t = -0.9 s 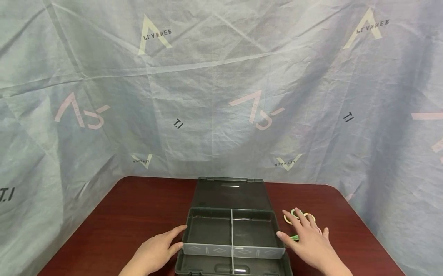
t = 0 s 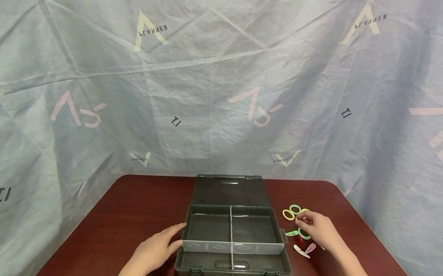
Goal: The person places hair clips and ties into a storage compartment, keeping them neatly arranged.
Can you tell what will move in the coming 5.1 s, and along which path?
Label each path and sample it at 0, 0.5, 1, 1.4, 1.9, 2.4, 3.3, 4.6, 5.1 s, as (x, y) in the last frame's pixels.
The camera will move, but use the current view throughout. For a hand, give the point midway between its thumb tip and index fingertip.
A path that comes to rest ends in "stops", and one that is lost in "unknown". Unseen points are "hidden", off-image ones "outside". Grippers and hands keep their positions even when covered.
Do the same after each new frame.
yellow hair tie: (289, 215) (289, 215) (289, 215) (289, 215) (290, 215) (288, 212) (268, 201) (238, 204) (229, 207)
right hand: (298, 221) (298, 220) (296, 219) (294, 220) (295, 222) (293, 218) (273, 207) (244, 208) (235, 211)

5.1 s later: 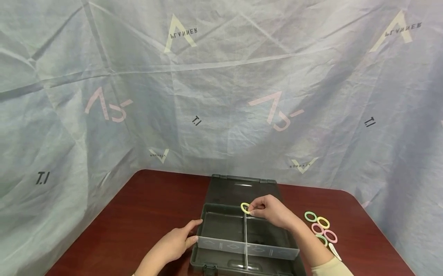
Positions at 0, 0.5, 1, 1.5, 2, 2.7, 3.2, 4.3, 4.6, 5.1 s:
yellow hair tie: (246, 208) (236, 210) (224, 209) (218, 207) (214, 209) (212, 214) (212, 218) stops
right hand: (252, 213) (241, 215) (229, 214) (223, 211) (219, 213) (217, 219) (217, 221) (215, 225) (216, 222) (227, 206)

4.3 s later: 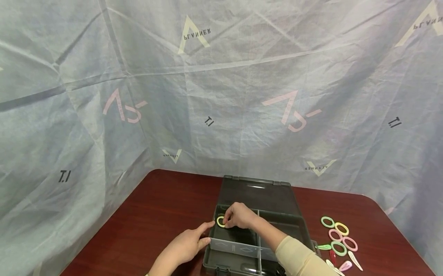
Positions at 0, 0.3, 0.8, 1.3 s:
right hand: (227, 227) (228, 224) (239, 208) (270, 203)

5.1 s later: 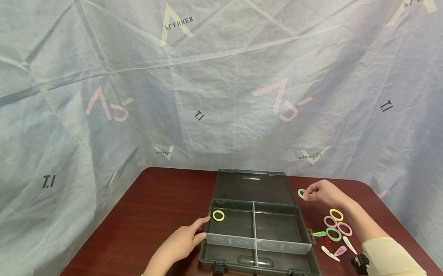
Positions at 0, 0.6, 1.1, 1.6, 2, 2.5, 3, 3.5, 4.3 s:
green hair tie: (303, 194) (288, 190) (272, 187) (259, 187) (250, 189) (239, 194) (232, 200) (230, 206) (229, 212)
right hand: (307, 199) (291, 195) (275, 192) (263, 192) (254, 194) (243, 199) (237, 204) (234, 210) (233, 216)

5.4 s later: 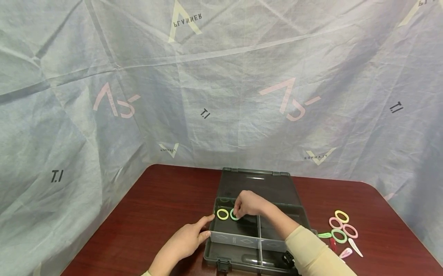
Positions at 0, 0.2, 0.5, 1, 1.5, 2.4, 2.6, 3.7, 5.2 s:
pink hair tie: (336, 223) (336, 223) (336, 223) (336, 223) (336, 223) (337, 221) (338, 222) (319, 202) (265, 208)
right hand: (239, 216) (240, 207) (250, 197) (279, 188) (314, 203) (339, 220) (339, 220) (318, 200) (266, 205)

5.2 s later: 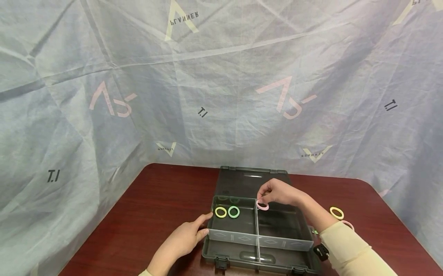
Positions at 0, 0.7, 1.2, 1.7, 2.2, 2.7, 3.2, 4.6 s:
pink hair tie: (262, 205) (253, 207) (251, 208) (250, 213) (248, 216) stops
right hand: (263, 203) (252, 206) (251, 206) (252, 212) (251, 212) (251, 211) (251, 211) (284, 192)

